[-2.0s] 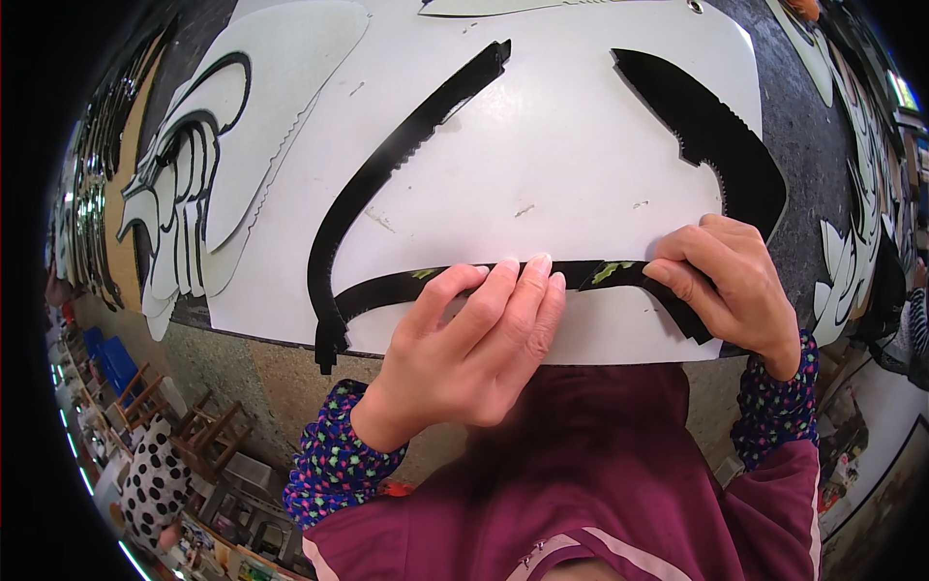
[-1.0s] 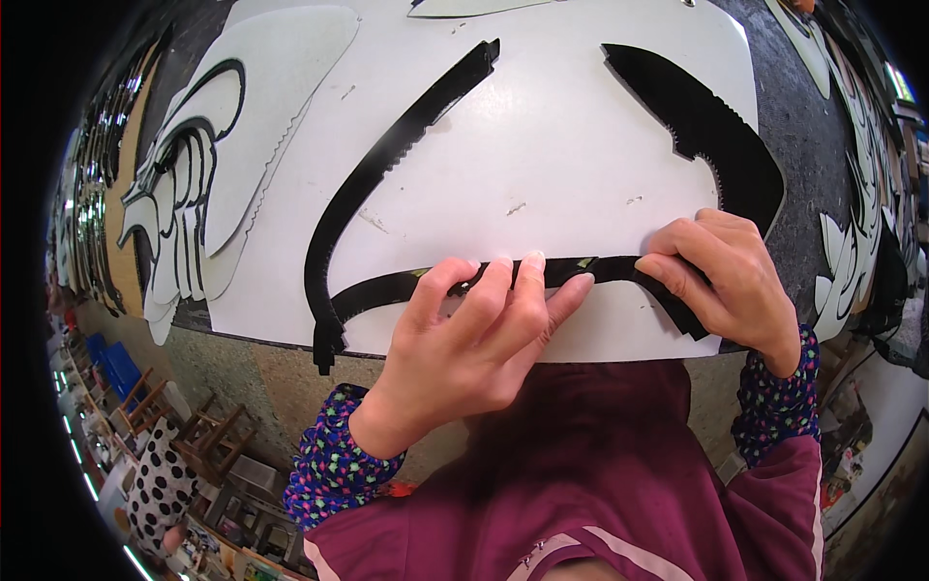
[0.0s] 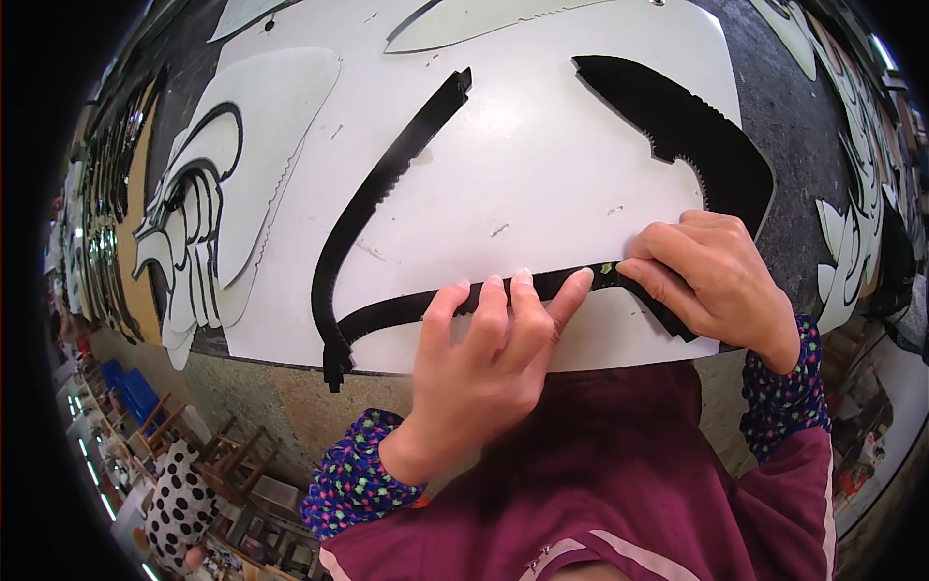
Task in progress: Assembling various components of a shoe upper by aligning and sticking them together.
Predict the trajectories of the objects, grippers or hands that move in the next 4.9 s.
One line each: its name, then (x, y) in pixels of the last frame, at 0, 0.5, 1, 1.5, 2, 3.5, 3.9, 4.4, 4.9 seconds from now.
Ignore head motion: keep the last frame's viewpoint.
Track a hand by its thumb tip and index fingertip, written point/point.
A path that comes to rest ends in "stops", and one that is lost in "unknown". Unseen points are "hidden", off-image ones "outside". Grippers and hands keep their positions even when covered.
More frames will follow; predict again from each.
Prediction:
narrow curved glossy black strip: (411, 306) (370, 314) (360, 320) (351, 316) (373, 360) (559, 385) outside hidden hidden
large black and white shoe upper panel: (714, 148) (720, 152) (717, 161) (721, 150) (819, 221) (815, 396) hidden hidden hidden
left hand: (517, 313)/(570, 275) (476, 305)/(519, 258) (451, 309)/(478, 271) (479, 290)/(486, 257) (533, 300)/(524, 275) (543, 354)/(562, 337) outside unknown
right hand: (626, 268)/(649, 264) (639, 257)/(646, 233) (512, 193)/(467, 118) (699, 154)/(728, 99) (809, 238)/(826, 213) (824, 324)/(847, 328) unknown

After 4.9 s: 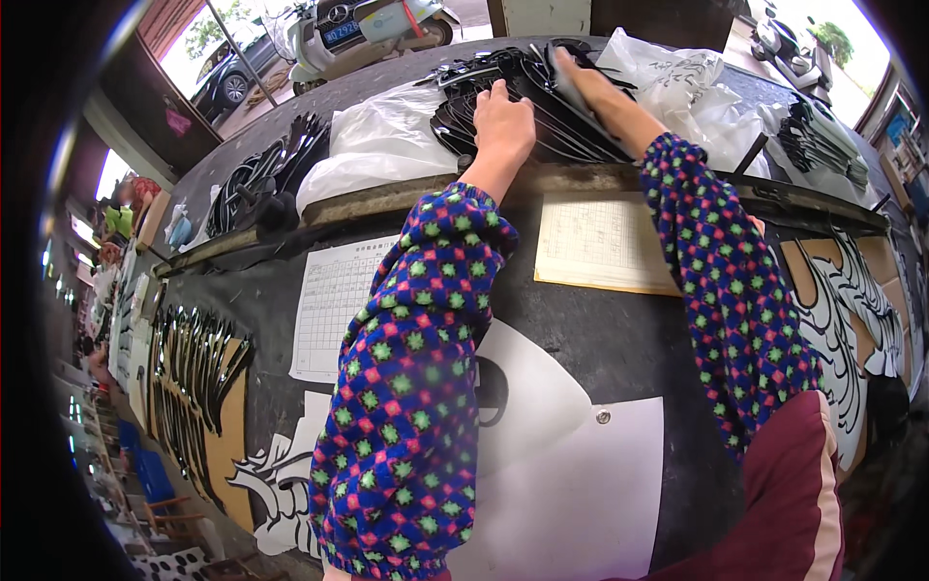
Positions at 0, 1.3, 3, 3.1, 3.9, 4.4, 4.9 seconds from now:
large black and white shoe upper panel: (537, 395) (537, 395) (639, 499) (639, 501) (568, 474) (560, 472) (559, 469)
left hand: (521, 101)/(499, 78) (508, 87)/(468, 81) (475, 546)/(478, 536) (477, 547)/(479, 538) (481, 560)/(485, 549) stops
right hand: (549, 50)/(549, 84) (496, 32)/(503, 37) (601, 560)/(597, 549) (599, 560)/(595, 551) (546, 542)/(550, 536) (541, 537)/(544, 535) (540, 535)/(545, 533)

